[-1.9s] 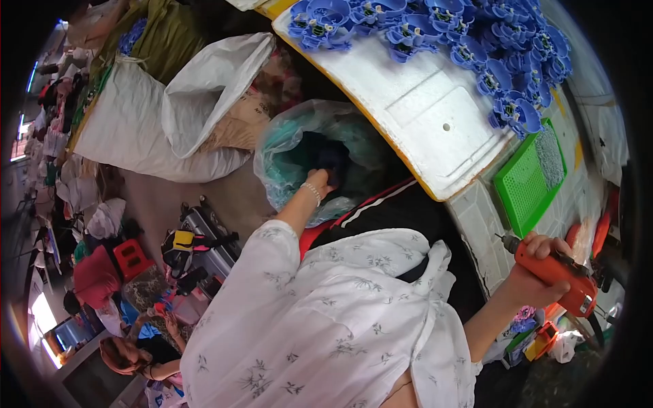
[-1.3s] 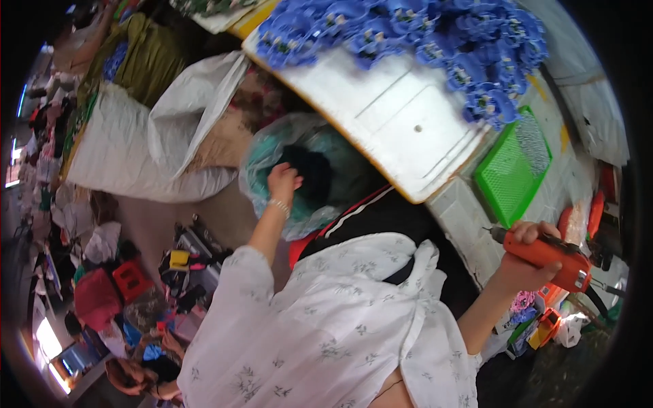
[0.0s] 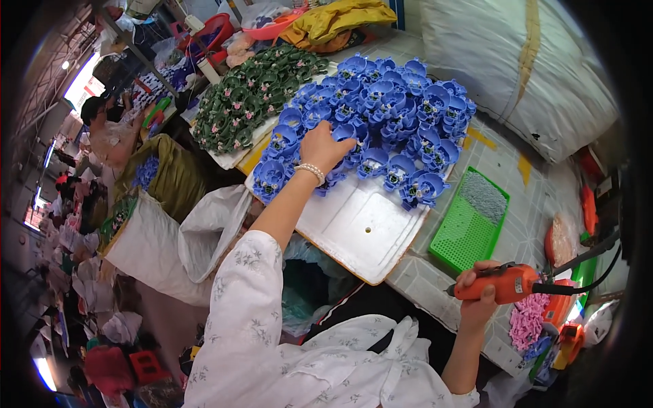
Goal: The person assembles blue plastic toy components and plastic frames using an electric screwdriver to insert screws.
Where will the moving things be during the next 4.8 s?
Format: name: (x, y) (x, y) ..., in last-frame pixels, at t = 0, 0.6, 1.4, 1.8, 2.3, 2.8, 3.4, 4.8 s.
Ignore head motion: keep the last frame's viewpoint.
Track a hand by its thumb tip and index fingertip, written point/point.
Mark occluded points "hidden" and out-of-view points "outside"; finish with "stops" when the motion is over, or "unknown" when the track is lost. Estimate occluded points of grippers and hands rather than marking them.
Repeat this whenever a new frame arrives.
orange electric screwdriver: (497, 285) (498, 283) (490, 231) (485, 230) (483, 230) (497, 237) (493, 281) (490, 230)
blue plastic toy shell with ears: (344, 136) (352, 152) (402, 250) (407, 251) (409, 248) (413, 248) (422, 251) (416, 248)
left hand: (352, 142)/(329, 131) (348, 159)/(348, 154) (401, 265)/(407, 245) (408, 266)/(412, 249) (407, 266)/(413, 248) (413, 266)/(417, 248) (424, 269)/(425, 252) (420, 267)/(420, 244)
right hand: (492, 289)/(482, 265) (492, 286)/(483, 263) (486, 237)/(471, 215) (482, 236)/(468, 214) (479, 234)/(466, 216) (503, 247)/(480, 216) (504, 328)/(483, 251) (490, 233)/(474, 211)

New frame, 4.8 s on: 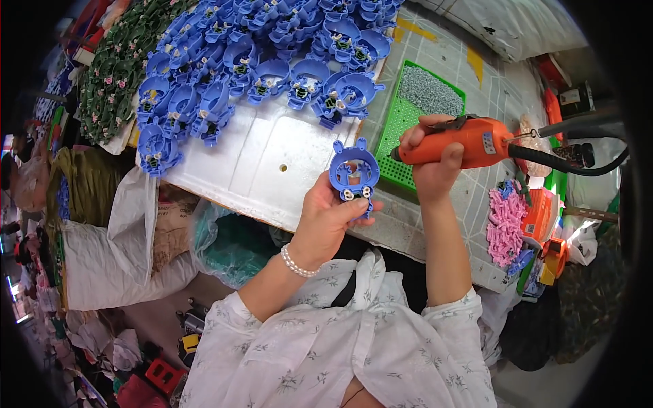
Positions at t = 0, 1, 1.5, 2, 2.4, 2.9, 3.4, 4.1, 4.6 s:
orange electric screwdriver: (455, 144) (506, 199) (490, 250) (474, 251) (504, 245) (499, 224) (494, 221) (493, 205) (487, 198)
blue plastic toy shell with ears: (353, 176) (366, 173) (377, 171) (373, 170) (195, 190) (257, 233) hidden hidden hidden
left hand: (365, 202)/(358, 170) (375, 197)/(364, 167) (389, 196)/(376, 170) (383, 195)/(375, 172) (215, 207)/(200, 184) (260, 239)/(258, 237) (247, 225)/(240, 226) (195, 204)/(190, 198) (217, 127)/(205, 119)
right hand: (459, 151)/(427, 118) (536, 246)/(481, 149) (501, 312)/(462, 194) (487, 318)/(447, 205) (537, 293)/(495, 197) (526, 239)/(478, 177) (521, 235)/(479, 179) (506, 215)/(471, 175) (496, 208)/(465, 169)

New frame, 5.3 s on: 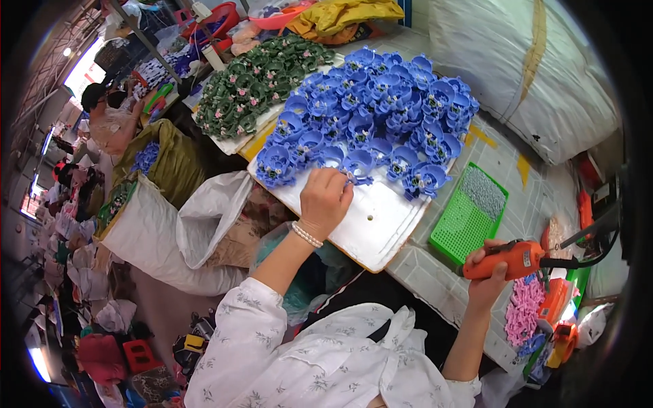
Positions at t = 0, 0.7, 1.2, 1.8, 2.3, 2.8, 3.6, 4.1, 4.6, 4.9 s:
orange electric screwdriver: (504, 262) (505, 263) (506, 263) (506, 232) (481, 214) (481, 215) (498, 220) (504, 267) (498, 263) (495, 264)
blue ring-shaped toy frame with ears: (356, 167) (368, 196) (375, 204) (385, 213) (397, 222) (399, 224) (407, 227) (421, 235) stops
left hand: (348, 185)/(344, 181) (359, 198)/(342, 194) (368, 213)/(361, 198) (379, 221)/(384, 204) (388, 225)/(400, 220) (394, 235)/(403, 223) (406, 245)/(408, 224) (420, 252)/(419, 230) stops
right hand: (506, 266)/(491, 242) (505, 266)/(491, 243) (505, 265)/(492, 244) (503, 232)/(491, 217) (476, 211)/(466, 198) (472, 208)/(469, 201) (492, 219)/(481, 201) (510, 302)/(490, 232) (503, 286)/(480, 230) (499, 285)/(479, 231)

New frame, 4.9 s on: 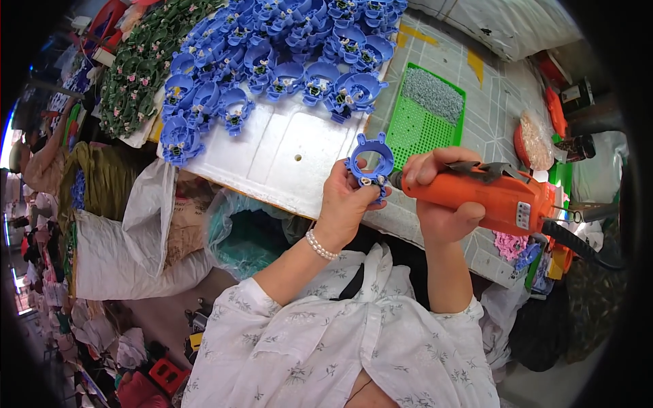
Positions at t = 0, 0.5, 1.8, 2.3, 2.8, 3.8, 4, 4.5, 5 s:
orange electric screwdriver: (476, 195) (480, 192) (473, 187) (483, 204) (497, 216) (493, 207) (495, 216) (495, 229) hidden
left hand: (376, 187)/(367, 163) (376, 191)/(368, 166) (384, 189)/(370, 164) (381, 191)/(366, 166) (379, 194)/(371, 164) (391, 202)/(378, 162) (389, 198)/(376, 162) stops
right hand: (489, 225)/(443, 150) (497, 222)/(448, 149) (480, 209)/(433, 146) (494, 229)/(440, 159) (519, 247)/(467, 165) (517, 237)/(463, 168) (518, 249)/(470, 174) (512, 268)/(474, 187) unknown

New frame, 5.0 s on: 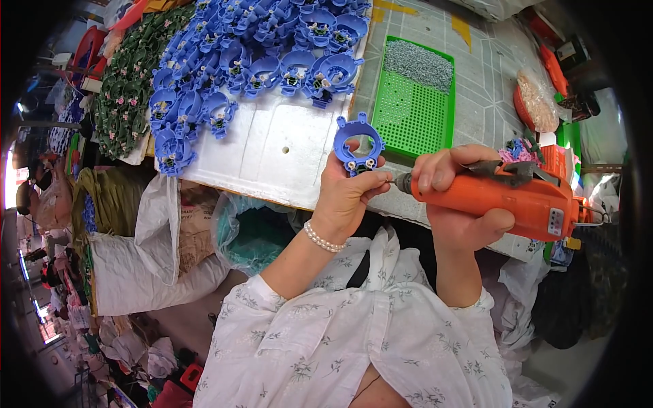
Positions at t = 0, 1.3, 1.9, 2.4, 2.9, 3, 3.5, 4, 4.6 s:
orange electric screwdriver: hidden (502, 196) (486, 181) (475, 187) (471, 106) (457, 99) (444, 90) (444, 90) (463, 92)
blue ring-shaped toy frame with ears: (358, 149) (372, 156) (377, 158) (374, 158) (351, 156) (352, 157) (357, 158) (358, 156) (367, 153)
left hand: (384, 175)/(362, 142) (387, 182)/(369, 148) (392, 183)/(372, 151) (390, 184)/(370, 153) (363, 176)/(352, 148) (361, 179)/(356, 152) (366, 180)/(360, 156) (366, 178)/(359, 153) (372, 174)/(368, 155)

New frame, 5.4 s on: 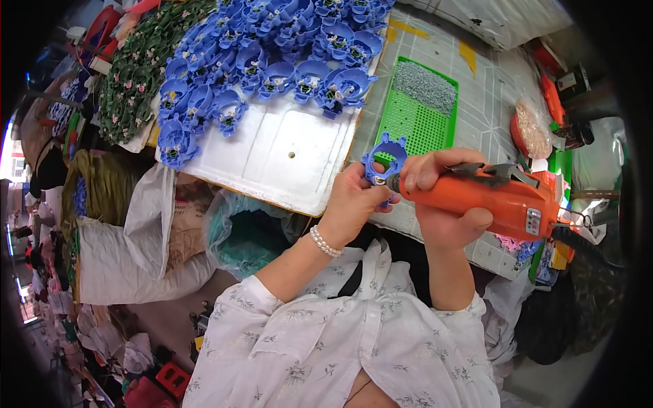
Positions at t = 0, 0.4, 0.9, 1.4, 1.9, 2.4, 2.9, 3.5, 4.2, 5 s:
orange electric screwdriver: (480, 198) (468, 205) (498, 190) (483, 181) (486, 181) (486, 170) (481, 178) (505, 186) (505, 191) (498, 179)
blue ring-shaped toy frame with ears: (386, 166) (384, 164) (244, 174) (263, 239) hidden hidden hidden hidden hidden hidden
left hand: (390, 188)/(387, 171) (396, 183)/(388, 168) (259, 195)/(249, 170) (270, 244)/(267, 243) (270, 231)/(264, 233) (239, 238)/(235, 234) (231, 227)/(228, 223) (254, 223)/(257, 219) (263, 232)/(264, 231) (264, 223)/(263, 223)
right hand: (495, 233)/(442, 153) (480, 248)/(435, 166) (532, 223)/(480, 149) (512, 197)/(461, 143) (511, 189)/(467, 148) (508, 176)/(465, 139) (501, 187)/(459, 146) (529, 191)/(490, 153) (537, 186)/(505, 163) (520, 162)/(500, 143)

